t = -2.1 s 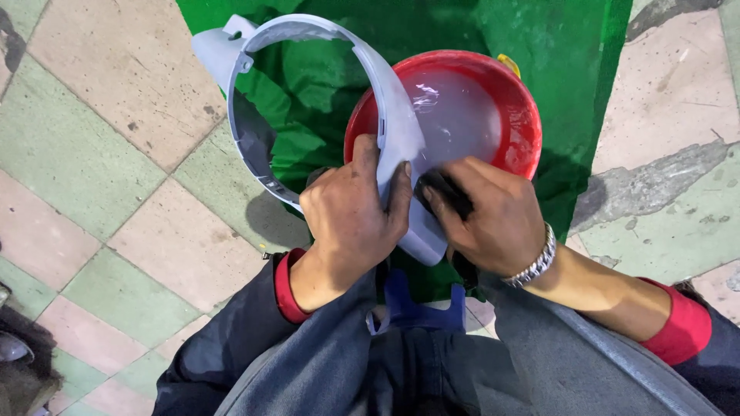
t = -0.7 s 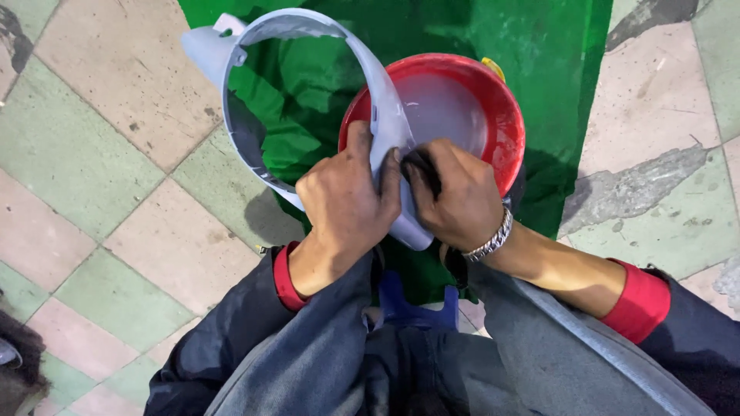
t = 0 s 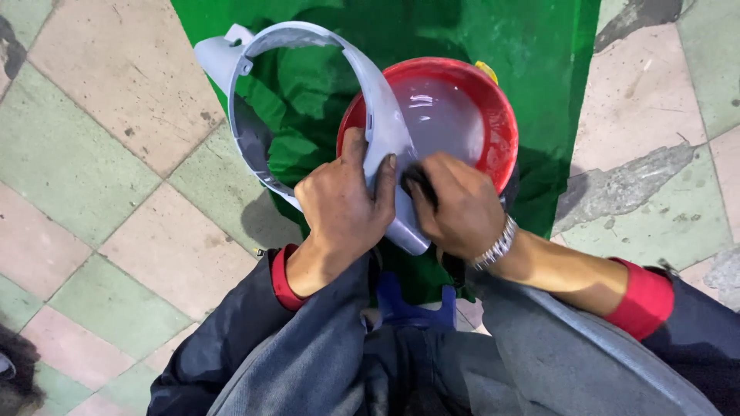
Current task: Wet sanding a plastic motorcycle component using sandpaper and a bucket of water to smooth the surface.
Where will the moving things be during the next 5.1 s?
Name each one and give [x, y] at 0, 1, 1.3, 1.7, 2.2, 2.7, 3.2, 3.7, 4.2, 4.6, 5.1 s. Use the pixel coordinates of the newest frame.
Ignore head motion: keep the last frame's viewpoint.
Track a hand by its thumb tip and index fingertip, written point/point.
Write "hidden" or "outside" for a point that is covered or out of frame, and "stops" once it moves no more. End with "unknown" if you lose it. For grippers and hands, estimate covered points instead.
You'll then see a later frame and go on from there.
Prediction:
folded black sandpaper: [419, 184] [433, 122] [436, 140] [441, 170] [432, 203] [428, 204] [441, 196] [447, 200] [460, 191] [444, 192] [437, 198]
right hand: [407, 182]/[415, 181] [419, 133]/[435, 122] [449, 133]/[440, 111] [413, 178]/[424, 166] [427, 199]/[423, 189] [418, 210]/[420, 189] [455, 194]/[445, 178] [475, 199]/[457, 207] [450, 213]/[463, 172] [436, 208]/[433, 187] [425, 202]/[423, 181]

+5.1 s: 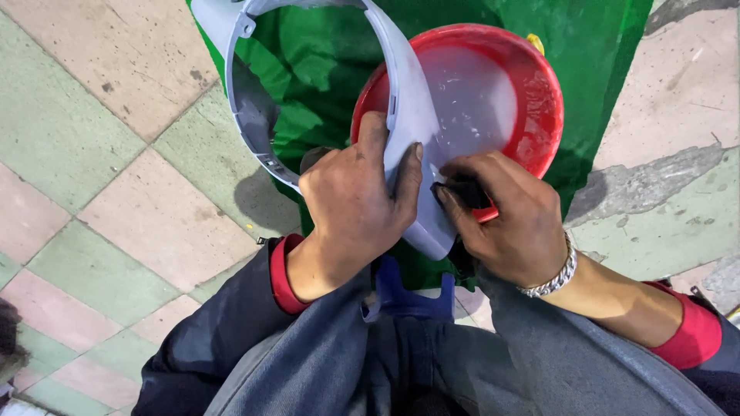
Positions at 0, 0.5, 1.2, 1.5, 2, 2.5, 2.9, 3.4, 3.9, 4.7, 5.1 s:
folded black sandpaper: [461, 193] [459, 197] [455, 179] [455, 187] [457, 181] [466, 180] [472, 175] [463, 186] [462, 190] [450, 183] [457, 188]
right hand: [446, 195]/[447, 172] [444, 196]/[450, 184] [443, 181]/[443, 163] [439, 187]/[436, 170] [448, 187]/[443, 167] [439, 198]/[445, 167] [452, 190]/[450, 163] [445, 188]/[439, 166] [446, 188]/[457, 159] [437, 181]/[448, 157] [439, 182]/[449, 163]

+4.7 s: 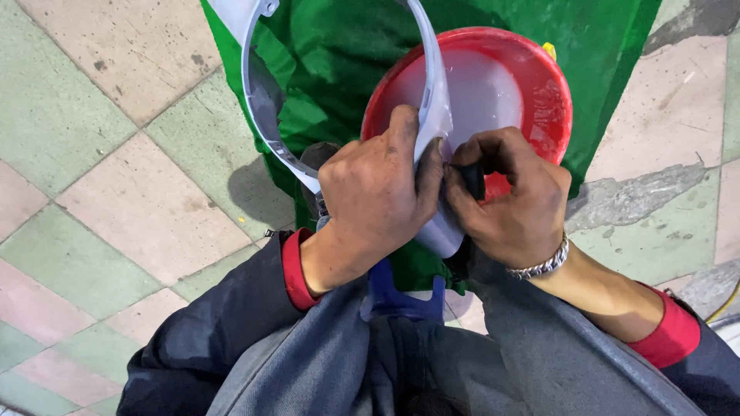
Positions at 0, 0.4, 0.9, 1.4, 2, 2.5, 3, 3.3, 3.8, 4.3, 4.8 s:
folded black sandpaper: [469, 180] [476, 185] [482, 208] [477, 217] [470, 181] [469, 200] [477, 214] [482, 132] [499, 134] [481, 185] [478, 202]
right hand: [455, 177]/[471, 154] [457, 179]/[471, 160] [462, 204]/[473, 185] [460, 209]/[466, 192] [454, 180]/[460, 167] [456, 195]/[459, 181] [461, 214]/[458, 197] [465, 137]/[477, 114] [479, 139]/[487, 111] [460, 192]/[465, 170] [460, 197]/[459, 181]

